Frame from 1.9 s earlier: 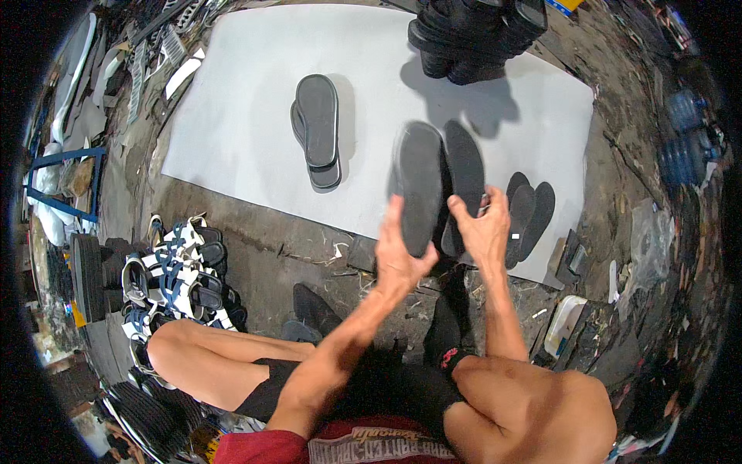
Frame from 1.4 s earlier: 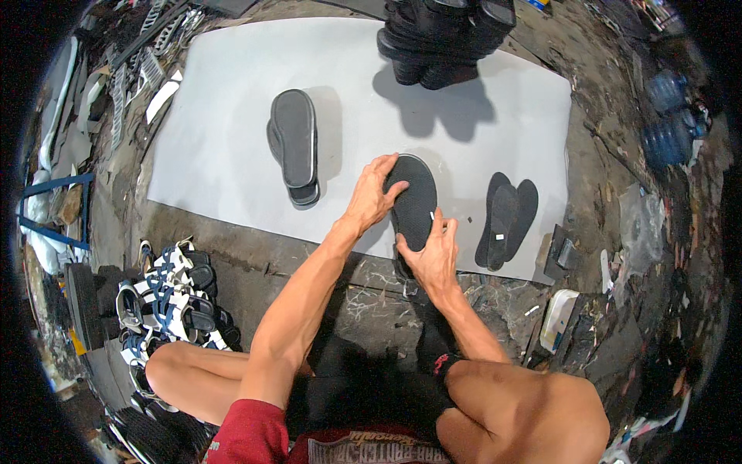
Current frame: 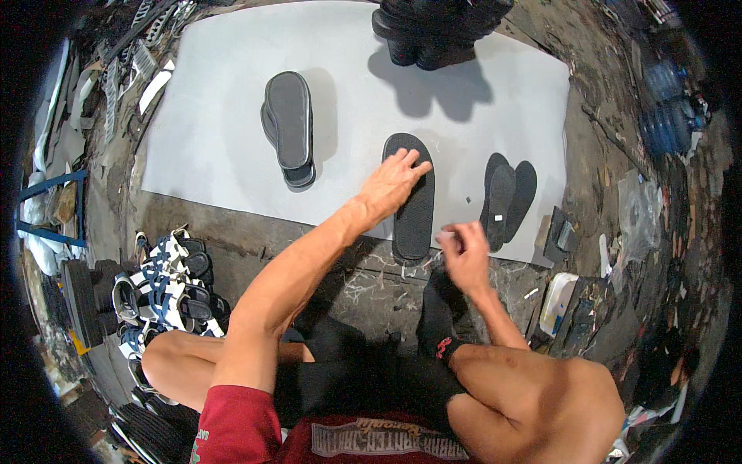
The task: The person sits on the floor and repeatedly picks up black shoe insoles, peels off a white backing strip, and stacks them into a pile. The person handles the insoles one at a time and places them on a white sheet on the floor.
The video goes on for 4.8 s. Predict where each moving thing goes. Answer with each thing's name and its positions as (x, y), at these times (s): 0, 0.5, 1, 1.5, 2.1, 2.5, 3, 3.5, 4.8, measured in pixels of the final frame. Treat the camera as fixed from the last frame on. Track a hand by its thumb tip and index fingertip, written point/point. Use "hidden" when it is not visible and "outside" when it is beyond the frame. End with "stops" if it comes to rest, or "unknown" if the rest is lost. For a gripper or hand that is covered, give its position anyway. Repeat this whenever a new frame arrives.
black insole template: (412, 200) (410, 186) (409, 187) (413, 175) (414, 199) (418, 197) (420, 201) (423, 198) (413, 190)
small white marking stick: (445, 234) (434, 201) (421, 166) (406, 131) (429, 263) (426, 265) (423, 268) hidden hidden
left hand: (409, 182)/(420, 161) (434, 226)/(429, 202) (435, 228)/(428, 208) (427, 211)/(423, 184) (418, 221)/(432, 171) (417, 202)/(434, 166) (417, 222)/(438, 165) (426, 233)/(435, 164) (406, 163)/(401, 140)
right hand: (442, 237)/(447, 233) (404, 167)/(401, 172) (393, 167)/(398, 170) (408, 121)/(407, 126) (440, 263)/(438, 254) (411, 228)/(408, 218) (421, 277)/(417, 267) (471, 188)/(466, 195) (401, 221)/(437, 195)

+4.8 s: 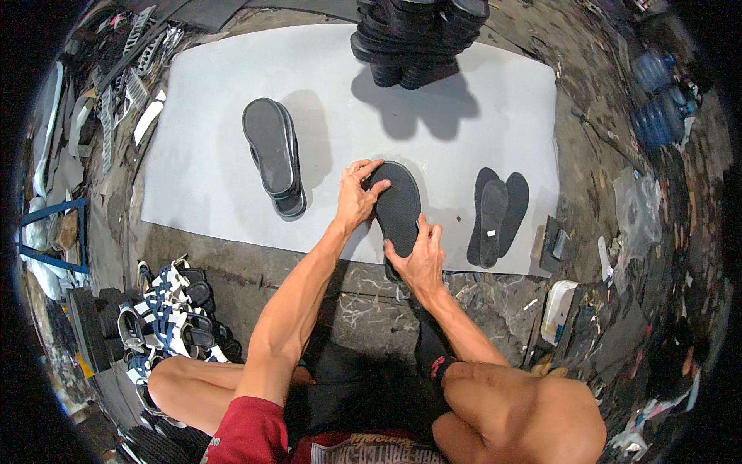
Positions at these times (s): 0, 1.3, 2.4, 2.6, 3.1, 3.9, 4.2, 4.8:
black rubber sole: (400, 213) (396, 228) stops
left hand: (390, 185)/(383, 162) (392, 178)/(381, 164) (405, 244)/(406, 198) (405, 233)/(409, 200) (430, 254)/(425, 231) (408, 237)/(412, 200) (408, 247)/(416, 190) (402, 231)/(424, 181)
right hand: (389, 243)/(423, 214) (400, 289)/(422, 252) (416, 269)/(429, 251) (462, 216)/(458, 224) (375, 198)/(383, 202) (435, 199)/(429, 195) (429, 293)/(425, 284) (398, 253)/(394, 246)

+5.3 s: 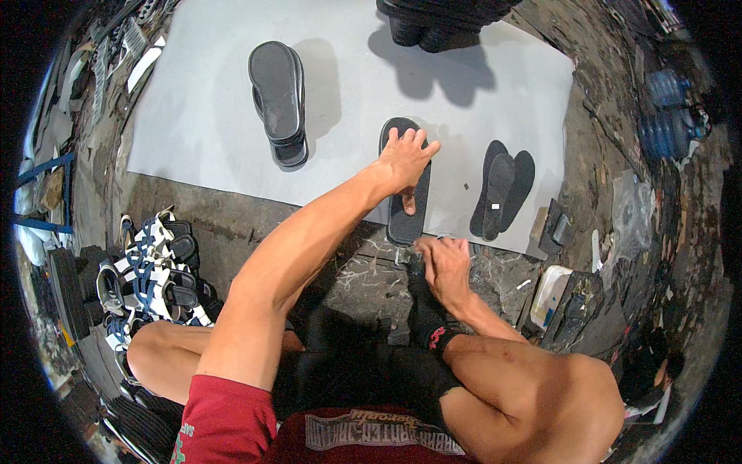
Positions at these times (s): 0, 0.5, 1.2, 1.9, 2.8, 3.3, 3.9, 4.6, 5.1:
black insole template: (407, 183) (410, 185) (411, 184) (407, 171) (490, 215) (509, 220) stops
stack of black soles: (281, 110) (281, 110) (281, 110) (281, 110) (279, 112) (373, 126) (423, 193) (407, 188) (260, 102)
black rubber sole: (406, 186) (406, 186) (406, 186) (402, 176) (277, 87) hidden hidden hidden hidden
left hand: (404, 212)/(432, 145) (403, 215)/(422, 147) (403, 215)/(422, 147) (415, 240)/(388, 195) (285, 96)/(288, 105) (374, 168)/(323, 109) (427, 232)/(382, 169) (419, 224)/(395, 153) (258, 103)/(268, 105)
right hand: (420, 247)/(418, 243) (429, 221)/(424, 222) (441, 201)/(437, 201) (393, 198)/(426, 183) (483, 243)/(507, 233) (510, 207)/(501, 202) (443, 136)/(449, 87) (438, 134)/(449, 115) (574, 25)/(540, 39)

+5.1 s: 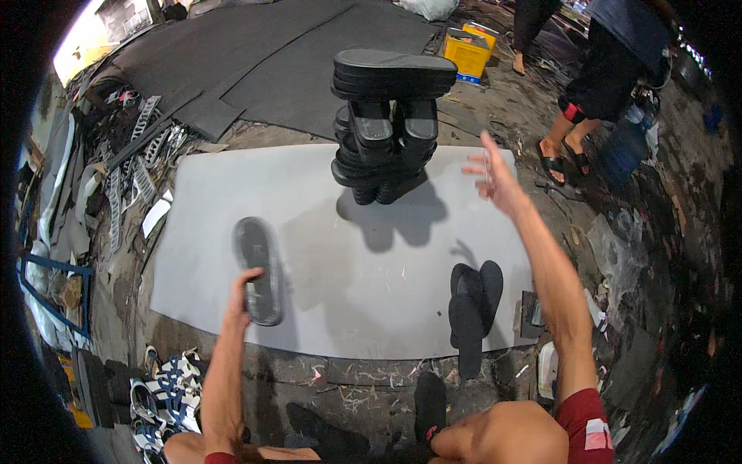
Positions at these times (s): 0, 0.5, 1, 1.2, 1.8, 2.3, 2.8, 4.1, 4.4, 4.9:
black insole template: (467, 335) (467, 335) (467, 335) (467, 335) (467, 335) (467, 335) (467, 335) (456, 324) (463, 319) (464, 309)
gray insole template with white label: (470, 284) (470, 284) (470, 284) (470, 284) (470, 284) (470, 284) (470, 284) (470, 284) (468, 297) (392, 303)
stack of black soles: (259, 271) (228, 290) stops
stack of black soles: (393, 74) (392, 74) (391, 74) (387, 79) (365, 208) (385, 312) (382, 324) (379, 305) (374, 311) (374, 316)
left hand: (257, 273)/(265, 273) (216, 292)/(210, 296) (322, 159)/(331, 158) (362, 72)/(382, 90) (400, 289)/(347, 231) (394, 341)/(354, 308) (400, 352)/(350, 319) (379, 306)/(384, 305) (378, 314)/(362, 314) (344, 268)/(343, 257)
right hand: (483, 136)/(467, 157) (446, 57)/(446, 81) (437, 48)/(439, 63) (430, 63)/(427, 74) (446, 288)/(430, 283) (433, 274)/(430, 272) (367, 293)/(364, 267) (446, 345)/(475, 321) (474, 342)/(483, 327) (413, 310)/(419, 284)

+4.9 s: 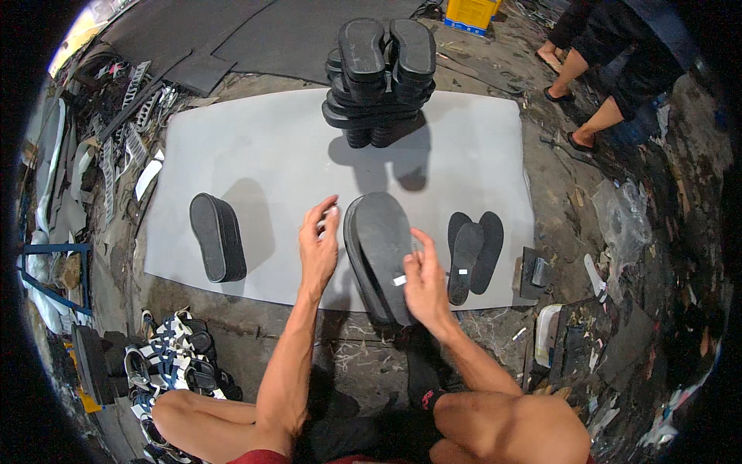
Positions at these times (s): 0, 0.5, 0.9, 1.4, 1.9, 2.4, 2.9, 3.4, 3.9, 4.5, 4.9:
left hand: (337, 211)/(336, 201) (368, 225)/(358, 199) (368, 225)/(359, 201) (369, 222)/(361, 199) (370, 219)/(366, 192) (369, 219)/(365, 193) (369, 220)/(366, 194) (381, 261)/(379, 225) (405, 278)/(394, 254) (405, 274)/(395, 255) (389, 285)/(387, 238)
right hand: (410, 259)/(417, 231) (393, 268)/(403, 236) (389, 272)/(398, 241) (397, 267)/(402, 237) (394, 328)/(412, 287) (387, 325)/(407, 288) (388, 324)/(407, 288) (390, 324)/(408, 289) (419, 186)/(410, 203) (350, 218)/(356, 220) (408, 205)/(403, 203)

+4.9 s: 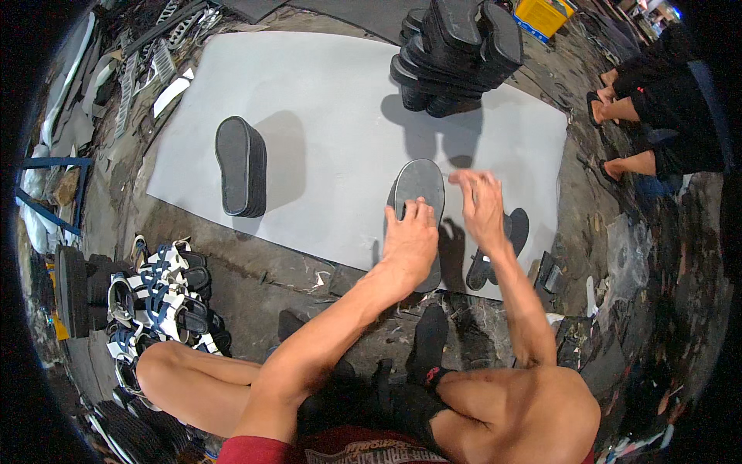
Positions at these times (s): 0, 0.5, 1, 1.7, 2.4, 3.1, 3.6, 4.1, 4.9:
black rubber sole: hidden hidden hidden hidden (405, 219) (303, 179) stops
left hand: (417, 255)/(427, 207) (418, 237)/(437, 188) (416, 227)/(437, 190) (411, 256)/(439, 188) (438, 285)/(385, 240) (411, 194)/(405, 163) (413, 190)/(410, 165) stops
right hand: (461, 180)/(454, 177) (442, 285)/(439, 281) (407, 258)/(413, 255) (450, 283)/(446, 282) (402, 264)/(438, 234) (397, 268)/(432, 238) (397, 266)/(434, 235) (397, 264)/(435, 233) (410, 294)/(435, 261)

